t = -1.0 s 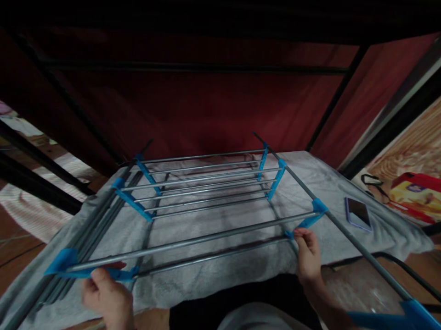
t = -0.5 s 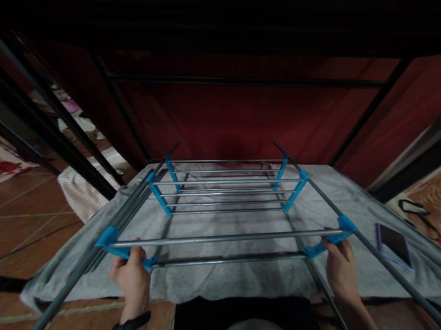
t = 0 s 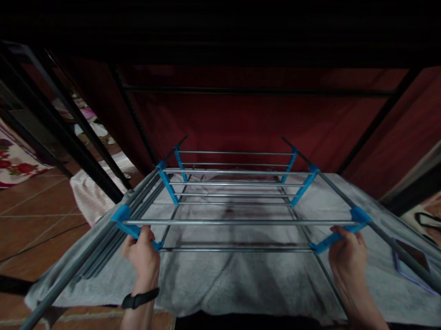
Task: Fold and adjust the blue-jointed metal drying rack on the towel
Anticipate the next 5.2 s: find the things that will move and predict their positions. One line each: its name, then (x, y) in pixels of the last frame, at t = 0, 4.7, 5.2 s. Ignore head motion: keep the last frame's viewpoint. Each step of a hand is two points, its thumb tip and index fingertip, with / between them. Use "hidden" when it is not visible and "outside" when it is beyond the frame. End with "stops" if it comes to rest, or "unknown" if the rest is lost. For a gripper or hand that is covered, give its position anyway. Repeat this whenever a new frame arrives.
right hand: (339, 229)/(341, 227) (282, 259)/(282, 248) (282, 259)/(280, 250)

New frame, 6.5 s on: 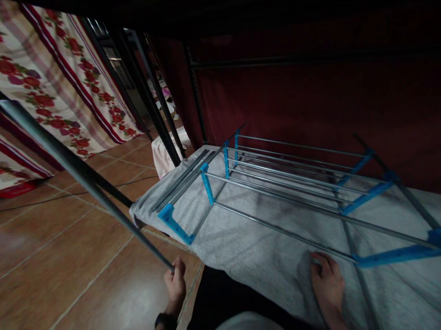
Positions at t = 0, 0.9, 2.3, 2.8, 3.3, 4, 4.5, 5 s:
silver metal rod: (110, 206) (268, 243) (273, 260) (264, 256) (270, 261) (269, 243) (269, 242) (277, 245)
left hand: (181, 259)/(180, 272) (196, 272)/(194, 277) (207, 263)/(210, 264) (217, 255)/(220, 255) (241, 259)/(243, 260) (245, 236)/(244, 237) (246, 234)/(247, 235) (221, 216)/(224, 209)
right hand: (315, 266)/(312, 256) (320, 266)/(318, 256) (323, 260)/(320, 259) (321, 263)/(319, 260) (323, 266)/(323, 262) unknown

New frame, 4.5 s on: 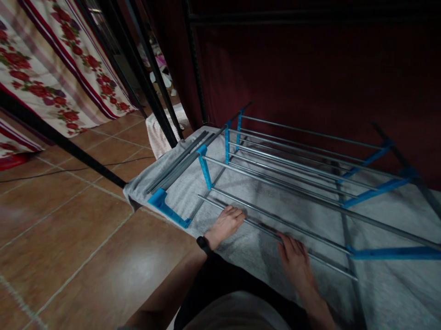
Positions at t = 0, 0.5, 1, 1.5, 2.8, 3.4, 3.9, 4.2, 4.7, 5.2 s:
silver metal rod: (265, 230) (273, 233) (277, 222) stops
left hand: (243, 222)/(244, 222) (218, 202)/(221, 195) (213, 196)/(207, 185) stops
right hand: (280, 247)/(276, 237) (285, 245)/(282, 237) (288, 231)/(285, 225) (287, 229)/(284, 223) (285, 228)/(282, 221) (282, 227)/(280, 220) (285, 229)/(282, 221) (289, 231)/(286, 224) stops

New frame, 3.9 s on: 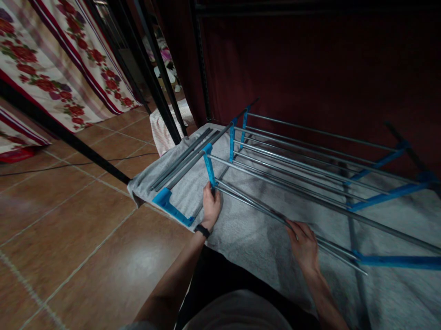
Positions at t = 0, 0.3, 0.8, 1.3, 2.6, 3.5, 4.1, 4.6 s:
silver metal rod: (278, 222) (282, 224) (280, 223) (280, 223) (284, 220) (279, 218) (279, 214) (273, 208)
left hand: (218, 192)/(211, 182) (218, 193)/(211, 182) (218, 193)/(211, 182) (218, 193)/(211, 182) (218, 193)/(210, 182) (232, 205)/(239, 197) (272, 214)/(279, 210) (274, 212)/(279, 208)
right hand: (289, 230)/(286, 223) (294, 233)/(291, 225) (294, 234)/(291, 225) (294, 234)/(291, 225) (295, 226)/(292, 219) (293, 225)/(290, 220) (295, 224)/(290, 216) (375, 265)/(387, 264)

